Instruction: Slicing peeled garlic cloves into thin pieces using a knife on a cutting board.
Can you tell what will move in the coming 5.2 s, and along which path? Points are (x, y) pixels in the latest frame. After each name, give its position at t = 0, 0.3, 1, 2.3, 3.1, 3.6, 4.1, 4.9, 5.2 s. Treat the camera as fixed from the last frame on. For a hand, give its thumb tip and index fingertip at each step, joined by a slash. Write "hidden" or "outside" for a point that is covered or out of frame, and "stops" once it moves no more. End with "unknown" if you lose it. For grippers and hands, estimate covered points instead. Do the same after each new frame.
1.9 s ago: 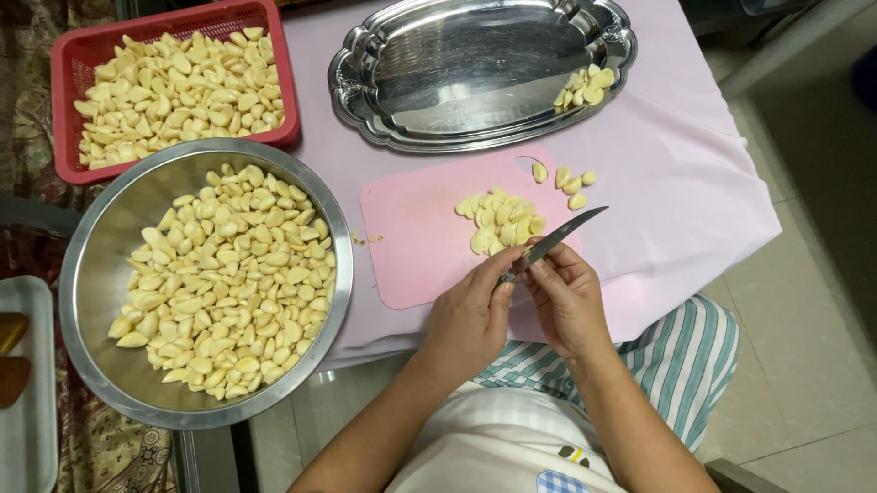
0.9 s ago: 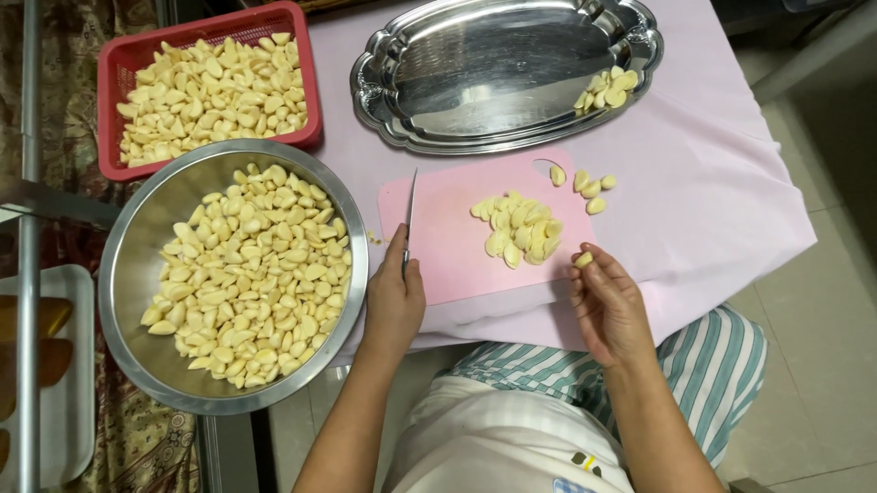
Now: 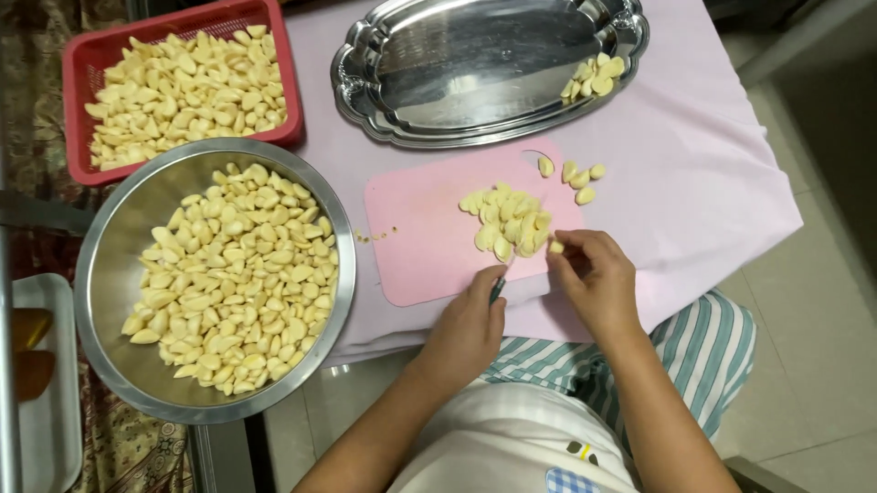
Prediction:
small paring knife with dark handle: (508, 264) (537, 258) stops
left hand: (498, 301)/(502, 268) (510, 310)/(518, 277) (513, 306)/(524, 274) stops

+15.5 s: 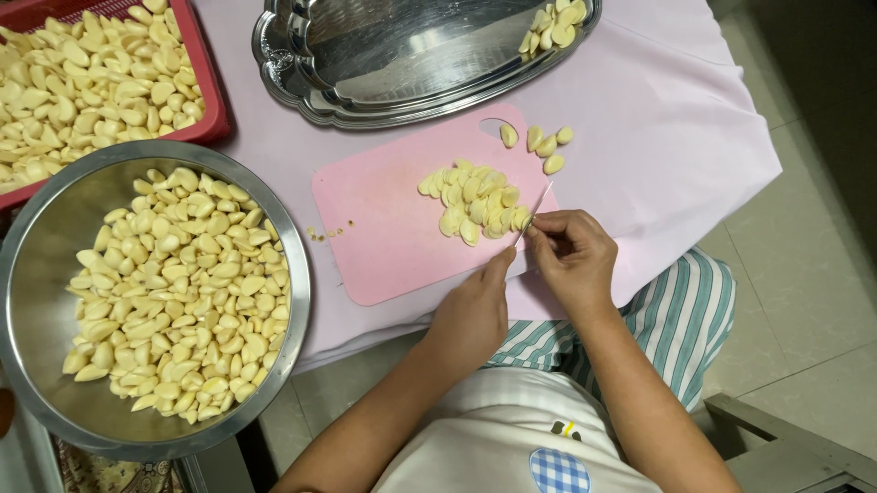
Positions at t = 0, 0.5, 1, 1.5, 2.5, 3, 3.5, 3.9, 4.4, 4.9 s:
small paring knife with dark handle: (526, 227) (506, 247) (511, 250) (514, 245) (521, 234) (501, 247) (491, 240) (479, 227) (481, 229) (487, 223)
peeled garlic clove: (529, 222) (529, 224) (529, 224) (529, 223) (528, 224) (539, 225) (574, 53) (566, 6) hidden hidden
plump peeled garlic clove: (563, 136) (563, 136) (563, 136) (563, 136) (563, 136) (563, 136) (563, 136) (563, 136) (566, 138) (596, 173)
left hand: (501, 285)/(511, 248) (480, 298)/(494, 263) (483, 305)/(494, 272) (488, 299)/(499, 266) (492, 289)/(504, 254) (462, 290)/(483, 260) (451, 283)/(476, 259) (442, 277)/(463, 253) (446, 279)/(464, 252) (453, 280)/(469, 243)
right hand: (530, 228)/(535, 226) (531, 229)/(535, 226) (532, 229)/(536, 227) (532, 228)/(537, 226) (533, 227)/(537, 222) (536, 232)/(546, 220) (573, 59)/(578, 51) (574, 6)/outside (567, 143)/(551, 133) (609, 182)/(594, 154)

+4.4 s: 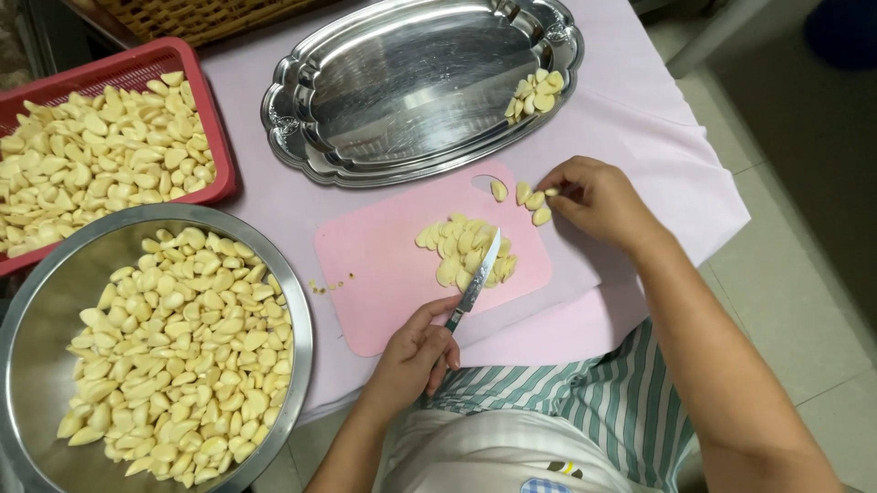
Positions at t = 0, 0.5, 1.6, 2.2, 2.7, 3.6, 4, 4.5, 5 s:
small paring knife with dark handle: (476, 281) (481, 275) (342, 338) (351, 336) (352, 329) (317, 331) (329, 332) (372, 312) (501, 291)
plump peeled garlic clove: (551, 193) (580, 225) (367, 294) (367, 295) (372, 294) (430, 301) (469, 283) (507, 277) (527, 267)
left hand: (444, 330)/(460, 302) (451, 331)/(465, 295) (345, 413)/(338, 364) (355, 418)/(347, 366) (351, 403)/(345, 351) (333, 393)/(320, 347) (338, 393)/(328, 347) (375, 383)/(366, 336) (478, 362)/(486, 310)
right hand: (552, 199)/(537, 190) (592, 236)/(577, 210) (365, 302)/(359, 296) (363, 302)/(356, 294) (369, 304)/(363, 299) (422, 318)/(424, 295) (476, 297)/(469, 273) (513, 292)/(509, 266) (520, 277)/(528, 263)

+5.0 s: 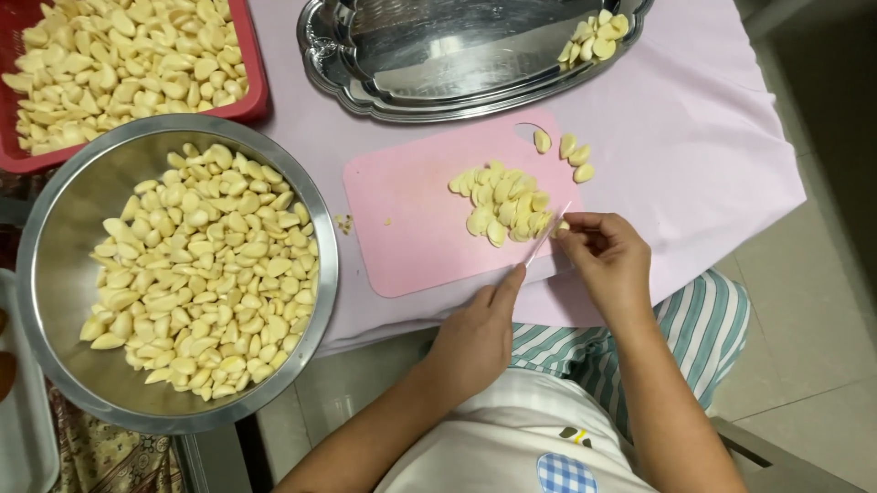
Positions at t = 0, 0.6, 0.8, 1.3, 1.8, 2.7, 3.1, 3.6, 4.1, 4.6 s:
small paring knife with dark handle: (539, 245) (361, 263) (377, 266) (358, 256) (355, 264) (376, 257) (372, 258) (368, 274) (482, 269) (543, 238)
left hand: (506, 314)/(520, 263) (373, 329)/(358, 281) (387, 331)/(372, 288) (377, 331)/(354, 284) (370, 323)/(351, 282) (388, 316)/(372, 276) (381, 325)/(372, 285) (372, 341)/(365, 302) (469, 320)/(471, 278) (509, 307)/(520, 259)

